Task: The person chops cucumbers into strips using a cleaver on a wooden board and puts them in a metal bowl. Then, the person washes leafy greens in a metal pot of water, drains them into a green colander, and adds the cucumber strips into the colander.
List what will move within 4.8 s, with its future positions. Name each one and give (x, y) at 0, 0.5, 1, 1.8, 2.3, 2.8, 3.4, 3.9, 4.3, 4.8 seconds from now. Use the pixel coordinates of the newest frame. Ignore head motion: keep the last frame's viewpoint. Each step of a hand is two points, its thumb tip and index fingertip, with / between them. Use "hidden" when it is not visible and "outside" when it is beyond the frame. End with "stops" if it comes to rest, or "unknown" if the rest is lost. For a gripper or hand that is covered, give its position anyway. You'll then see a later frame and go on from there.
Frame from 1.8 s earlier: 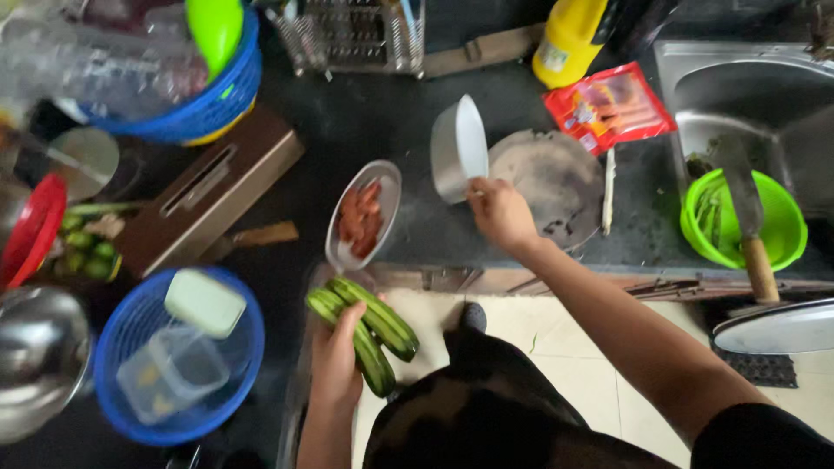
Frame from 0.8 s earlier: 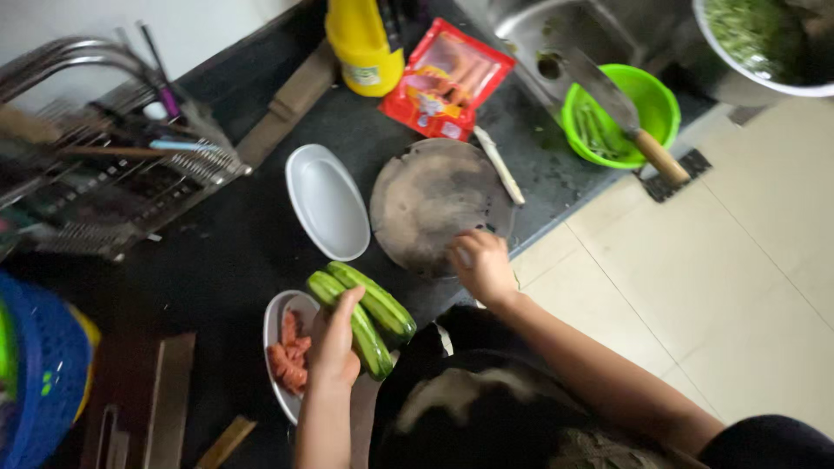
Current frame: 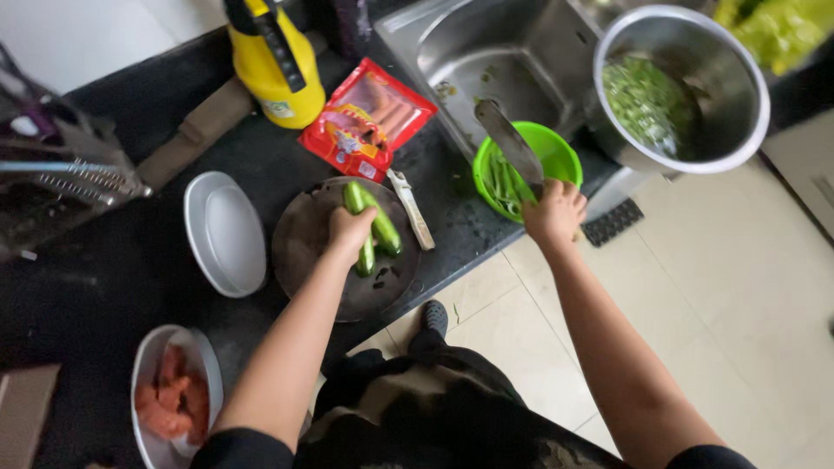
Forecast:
partly peeled cucumber: (361, 232) (336, 253) (332, 259) (330, 254) (328, 259) (328, 261) (332, 259) (309, 255) (321, 254) (327, 254)
partly peeled cucumber: (380, 224) (406, 195) stops
cleaver with wooden handle: (521, 159) (457, 186) (418, 221) (338, 266) (324, 269) (325, 264) (345, 278) (365, 273) (354, 270) (349, 276)
left hand: (376, 209)/(373, 211) (345, 229)/(324, 231) (340, 240)/(315, 234) (324, 245)/(309, 237) (320, 246)/(304, 233) (322, 249)/(312, 233) (323, 248)/(311, 233) (322, 264)/(288, 239) (338, 277)/(317, 244) (330, 262)/(319, 241)
right hand: (529, 202)/(551, 179) (475, 238)/(477, 207) (423, 259)/(426, 231) (369, 301)/(377, 293) (363, 310)/(373, 304) (361, 303)/(374, 301) (372, 312)/(382, 307) (386, 299)/(391, 287) (368, 296)/(371, 275) (381, 318)/(370, 279)

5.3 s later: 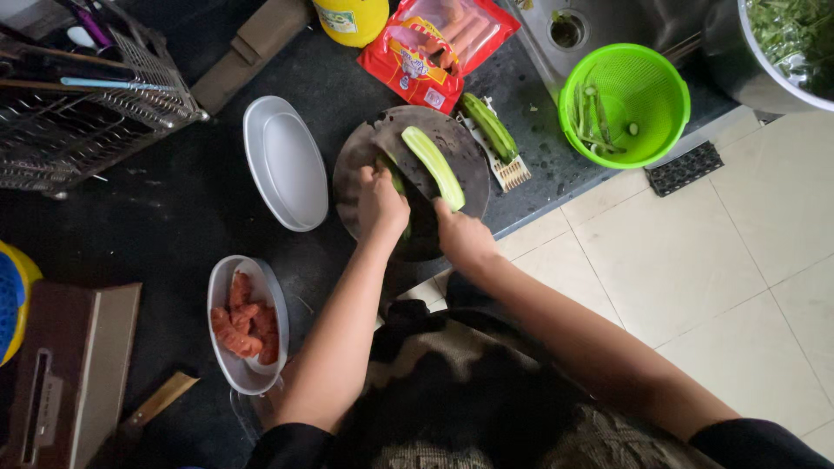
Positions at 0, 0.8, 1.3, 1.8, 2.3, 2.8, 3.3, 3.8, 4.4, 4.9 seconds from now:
cleaver with wooden handle: (422, 189) (422, 206) (419, 201) (415, 197) (410, 202) (407, 204) (411, 210) (403, 198) (407, 209) (405, 209)
left hand: (399, 192)/(387, 168) (398, 197)/(390, 185) (394, 200)/(389, 190) (392, 198)/(387, 184) (386, 194)/(387, 193) (386, 196)/(385, 200) (386, 198)/(387, 201) (383, 217)/(375, 190) (378, 203)/(380, 204) (376, 204)/(377, 205)
right hand: (444, 225)/(441, 202) (444, 239)/(440, 214) (442, 233)/(438, 211) (434, 224)/(436, 207) (431, 226)/(433, 211) (428, 237)/(429, 218) (430, 242)/(434, 227) (423, 220)/(424, 205) (429, 241)/(430, 224) (424, 234)/(427, 221)

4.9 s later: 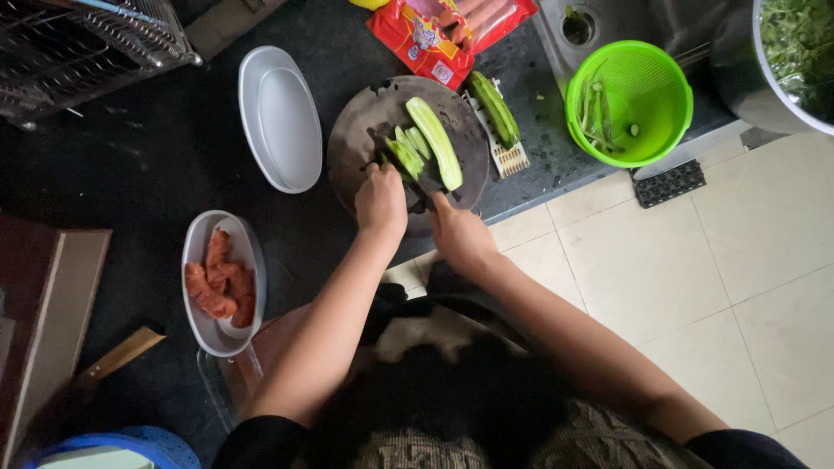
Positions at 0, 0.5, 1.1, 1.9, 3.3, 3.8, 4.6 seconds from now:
partly peeled cucumber: (407, 155) (411, 155) (414, 156) (412, 157) (411, 159) (431, 165) (427, 168)
cleaver with wooden handle: (418, 186) (414, 179) (410, 180) (411, 201) (428, 185) (428, 222) (475, 214)
left hand: (388, 179)/(388, 179) (391, 183)/(392, 187) (389, 185)/(391, 185) (386, 190)/(389, 193) (406, 194)/(391, 181) (425, 177)/(415, 157) (437, 156)/(426, 136)
right hand: (434, 215)/(439, 201) (431, 207)/(435, 192) (429, 209)/(433, 196) (431, 228)/(433, 208) (445, 230)/(439, 185) (451, 262)/(436, 221) (496, 265)/(494, 241)

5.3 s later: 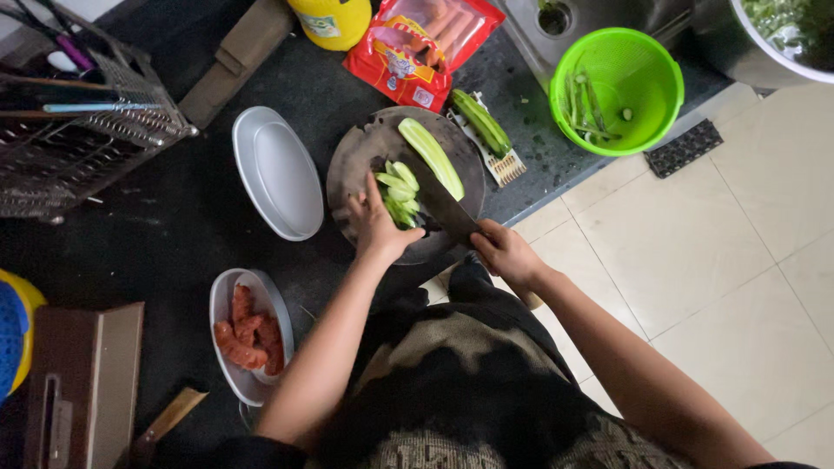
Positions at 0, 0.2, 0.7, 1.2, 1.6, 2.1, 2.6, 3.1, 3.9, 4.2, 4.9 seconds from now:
partly peeled cucumber: (399, 193) (401, 188) (401, 196) (379, 187) (297, 189) (303, 192) (317, 199) (294, 204) stops
cleaver with wooden handle: (447, 214) (444, 217) (436, 226) (416, 218) (342, 202) (346, 212) (404, 183) (483, 167) (443, 176) (419, 206) (416, 204)
pale green cucumber half: (433, 156) (433, 156) (433, 156) (433, 156) (433, 156) (433, 156) (433, 156) (433, 156) (391, 175) (393, 184) (397, 189)
left hand: (418, 236)/(364, 173) (419, 228)/(376, 155) (417, 225)/(380, 160) (398, 213)/(355, 156) (313, 210)/(280, 164) (308, 187)/(302, 177) (313, 183)/(309, 170) (383, 170)/(379, 164) (410, 199)/(376, 161) (398, 190)/(370, 155) (397, 194)/(382, 165)
right hand: (473, 238)/(476, 246) (463, 240)/(465, 246) (446, 245)/(454, 251) (429, 236)/(436, 241) (367, 226)/(369, 215) (372, 235)/(375, 226) (427, 219)/(433, 212) (484, 205)/(485, 194) (462, 218)/(457, 189) (442, 222)/(438, 197) (443, 224)/(438, 201)

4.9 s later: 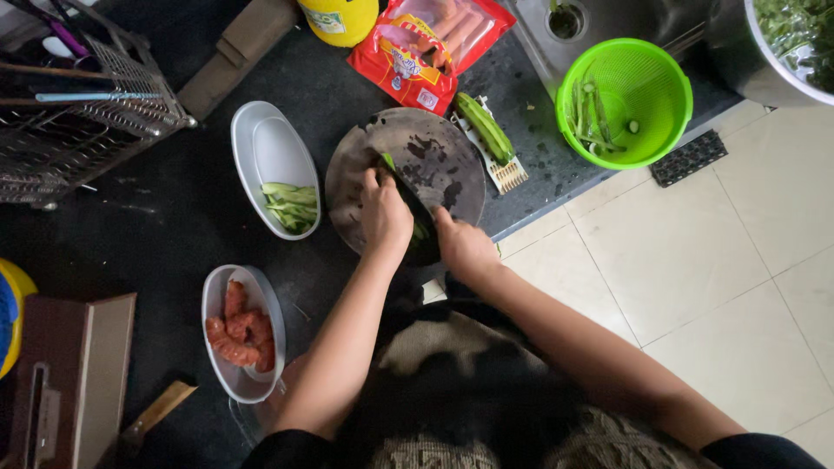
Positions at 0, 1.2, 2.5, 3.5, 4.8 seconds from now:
left hand: (398, 197)/(383, 168) (392, 196)/(392, 194) (390, 204)/(388, 207) (404, 232)/(392, 217) (393, 228)/(387, 215)

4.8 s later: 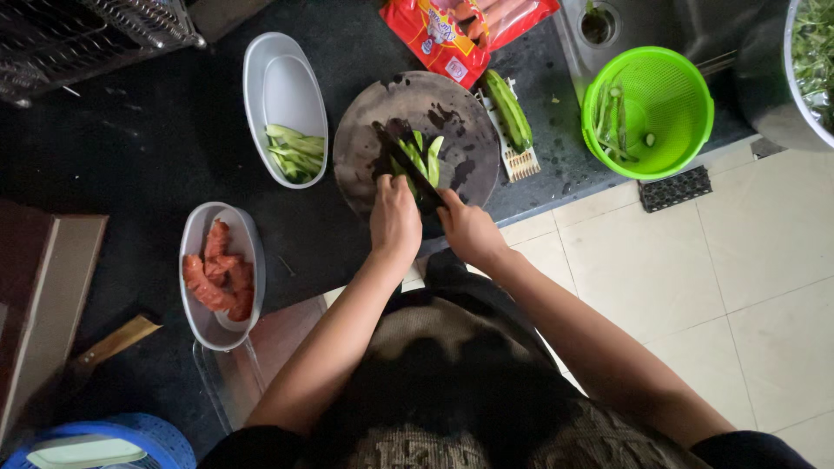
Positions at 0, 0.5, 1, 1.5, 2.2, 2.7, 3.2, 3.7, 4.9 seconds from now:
cleaver with wooden handle: (421, 179) (418, 189) (422, 192) (420, 184) (421, 190) (414, 199) (443, 186) (434, 223) (450, 209)
left hand: (406, 200)/(402, 186) (403, 202)/(401, 195) (392, 192)/(392, 185) (395, 189)/(396, 188) (393, 189)/(395, 192) (395, 189)/(394, 195) (416, 194)/(403, 186) (419, 182)/(413, 168) (438, 186)/(417, 129)
right hand: (442, 209)/(444, 194) (440, 224)/(446, 215) (442, 229)/(450, 222) (440, 221)/(447, 212) (441, 224)/(449, 216) (435, 230)/(443, 223) (456, 229)/(460, 198) (451, 261)/(442, 226) (466, 228)/(463, 230)

